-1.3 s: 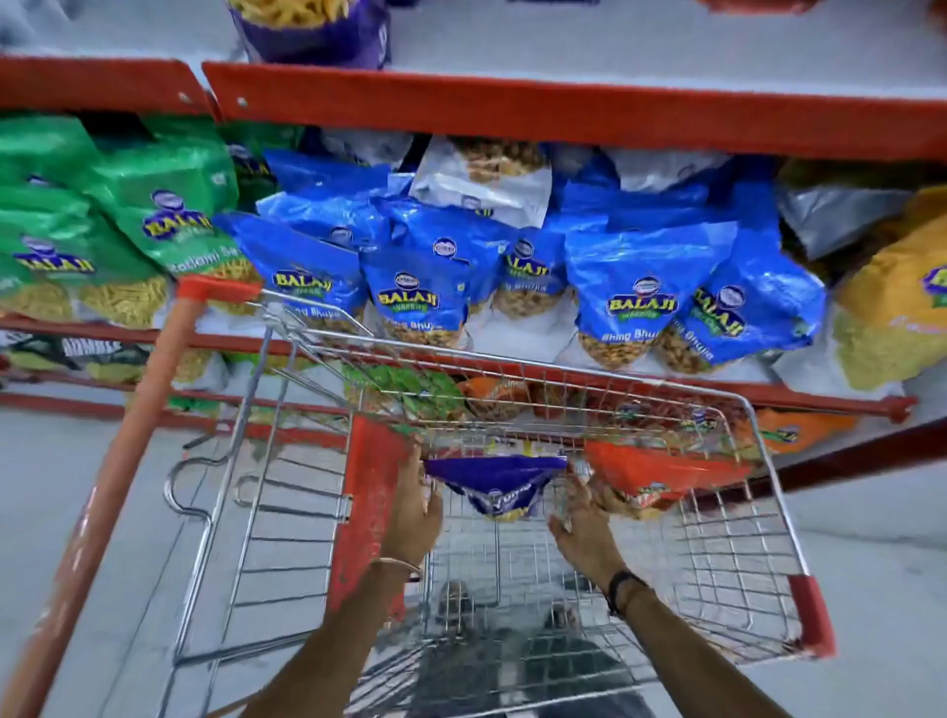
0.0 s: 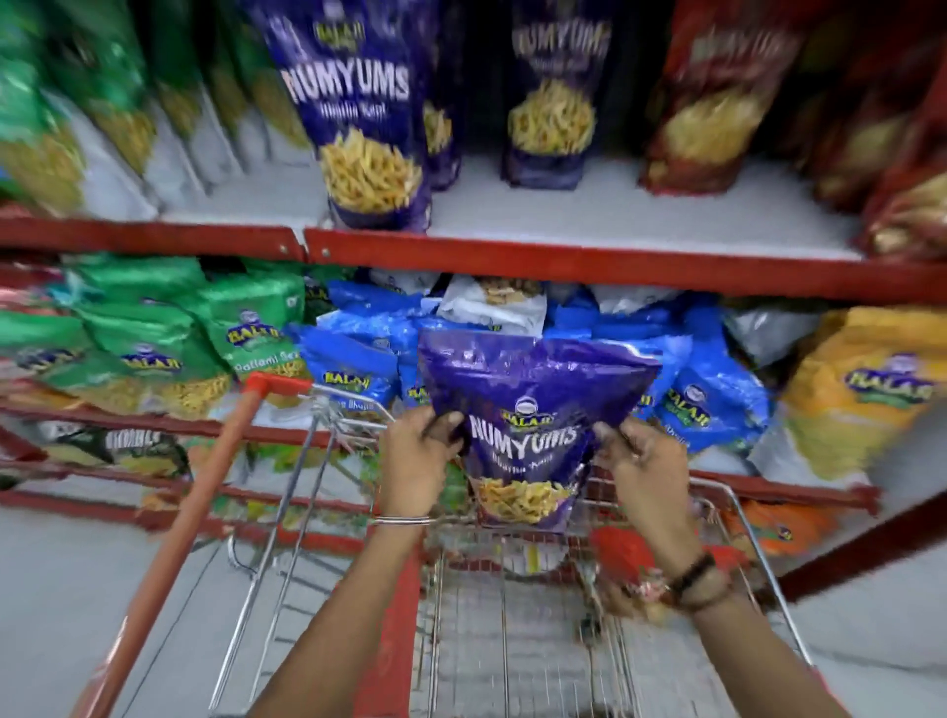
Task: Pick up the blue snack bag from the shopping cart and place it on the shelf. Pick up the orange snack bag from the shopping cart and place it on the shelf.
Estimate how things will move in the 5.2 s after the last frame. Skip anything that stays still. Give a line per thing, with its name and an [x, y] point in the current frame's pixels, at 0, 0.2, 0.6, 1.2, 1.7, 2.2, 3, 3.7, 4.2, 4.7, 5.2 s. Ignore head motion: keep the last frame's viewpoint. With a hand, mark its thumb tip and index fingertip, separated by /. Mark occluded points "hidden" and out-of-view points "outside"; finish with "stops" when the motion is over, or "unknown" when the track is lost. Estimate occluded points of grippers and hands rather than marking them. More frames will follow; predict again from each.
blue-purple Numyums snack bag: [528, 432] [575, 318] [598, 45] [545, 92] stops
orange Numyums snack bag: [636, 567] [636, 567] [636, 567] [636, 567] [636, 567] [636, 567] [636, 567] [631, 557] [745, 392] [879, 31] [762, 86]
left hand: [449, 424]/[462, 425] [479, 297]/[497, 291] [485, 39]/[479, 69] [470, 67]/[468, 71] [484, 110]/[498, 102] [481, 135]/[492, 132] [614, 558]/[577, 540] [589, 561]/[595, 545] [655, 379]/[677, 366] [741, 69]/[749, 71] [700, 92]/[700, 92]
right hand: [597, 423]/[605, 457] [663, 300]/[645, 302] [700, 36]/[681, 29] [622, 88]/[614, 78] [621, 109]/[578, 180] [616, 144]/[584, 214] [703, 613]/[716, 593] [703, 570]/[695, 565] [831, 407]/[834, 415] outside [818, 98]/[818, 101]

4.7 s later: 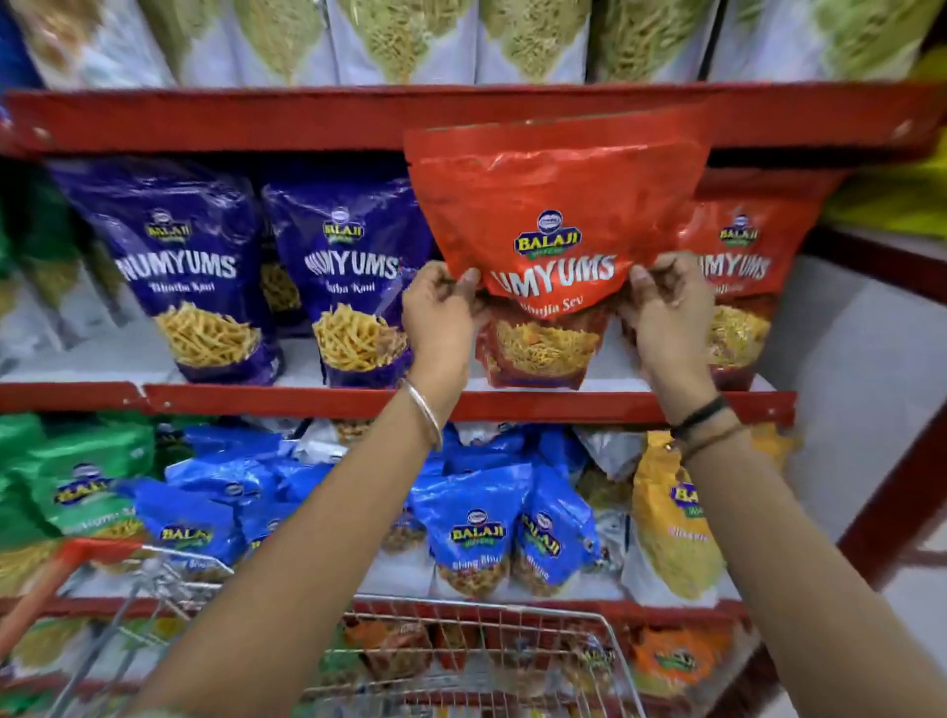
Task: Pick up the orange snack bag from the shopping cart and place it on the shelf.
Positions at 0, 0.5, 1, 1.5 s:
orange Numyums snack bag: [550, 255] [534, 271] [533, 270] [535, 288]
left hand: [472, 274]/[465, 280] [483, 276]/[483, 276] [486, 293]/[483, 277] [475, 321]/[476, 301]
right hand: [632, 263]/[641, 265] [586, 277]/[586, 279] [597, 288]/[562, 317] [614, 319]/[591, 364]

